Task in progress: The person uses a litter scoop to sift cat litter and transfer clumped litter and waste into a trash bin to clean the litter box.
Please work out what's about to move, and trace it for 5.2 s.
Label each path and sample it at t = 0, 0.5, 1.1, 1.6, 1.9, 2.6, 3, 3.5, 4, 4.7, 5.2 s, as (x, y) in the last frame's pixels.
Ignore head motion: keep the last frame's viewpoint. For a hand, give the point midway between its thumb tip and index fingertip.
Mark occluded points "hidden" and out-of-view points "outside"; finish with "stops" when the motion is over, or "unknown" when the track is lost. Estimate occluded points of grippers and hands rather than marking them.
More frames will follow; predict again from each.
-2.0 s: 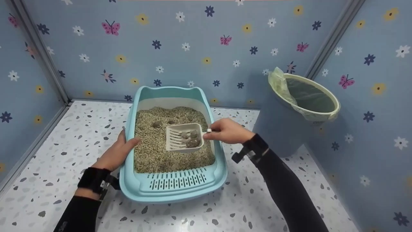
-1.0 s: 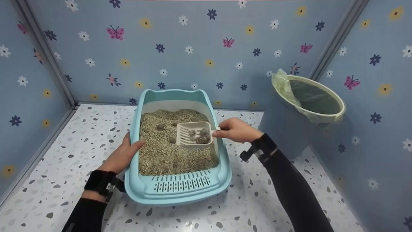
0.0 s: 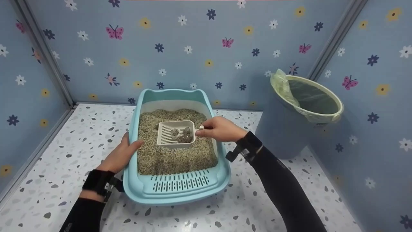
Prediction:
white slotted litter scoop: (177, 133) (196, 117) (249, 79) (292, 70) (302, 77) (302, 86) (299, 85) (297, 73) (233, 92) (201, 122) (197, 121)
bunch of brown litter clumps: (183, 135) (201, 119) (253, 83) (294, 73) (300, 81) (299, 93) hidden hidden hidden hidden hidden
right hand: (199, 132) (217, 118) (263, 89) (301, 84) (307, 89) (313, 97) (318, 95) (310, 88) (246, 97) (210, 114) (198, 112)

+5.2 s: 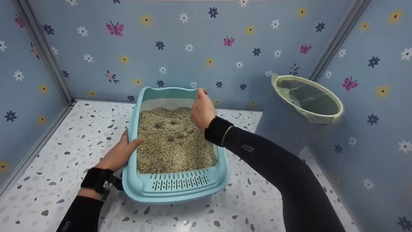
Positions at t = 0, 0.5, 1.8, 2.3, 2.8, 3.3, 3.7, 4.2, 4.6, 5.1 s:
white slotted litter scoop: (197, 120) (194, 119) (193, 135) (190, 135) (181, 137) (172, 138) (169, 138) stops
bunch of brown litter clumps: (176, 137) (176, 137) (176, 137) (176, 137) (166, 135) (160, 135) stops
right hand: (198, 111) (198, 112) (195, 117) (192, 120) (185, 125) (177, 130) (174, 133) stops

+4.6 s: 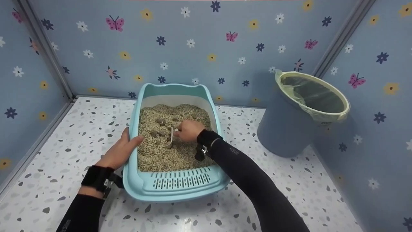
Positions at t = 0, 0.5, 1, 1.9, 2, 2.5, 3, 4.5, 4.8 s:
white slotted litter scoop: (169, 137) (167, 137) (166, 137) (169, 139) (170, 138) (176, 138) (180, 139) (164, 138) (163, 130)
bunch of brown litter clumps: (160, 133) (160, 134) (160, 135) (164, 136) (164, 136) (171, 137) (175, 137) (163, 135) (168, 126)
right hand: (175, 132) (173, 132) (172, 133) (175, 134) (176, 133) (182, 133) (186, 132) (174, 133) (180, 128)

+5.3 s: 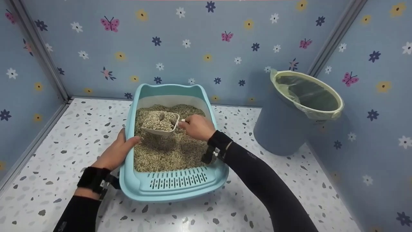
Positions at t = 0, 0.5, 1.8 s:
white slotted litter scoop: (161, 122) (172, 121) (179, 129)
bunch of brown litter clumps: (167, 119) (179, 118) (190, 129)
right hand: (179, 125) (192, 124) (202, 129)

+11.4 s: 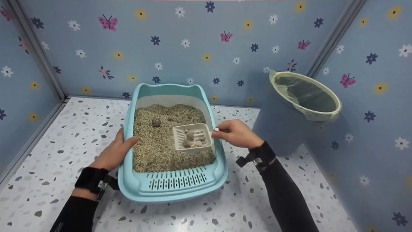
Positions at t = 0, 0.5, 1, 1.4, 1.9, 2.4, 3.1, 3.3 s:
white slotted litter scoop: (192, 137) (198, 134) (198, 134) (199, 134) (199, 137) (197, 134) (223, 105) (246, 86)
bunch of brown litter clumps: (192, 138) (197, 134) (198, 134) (198, 133) (199, 136) (197, 133) (223, 105) (245, 86)

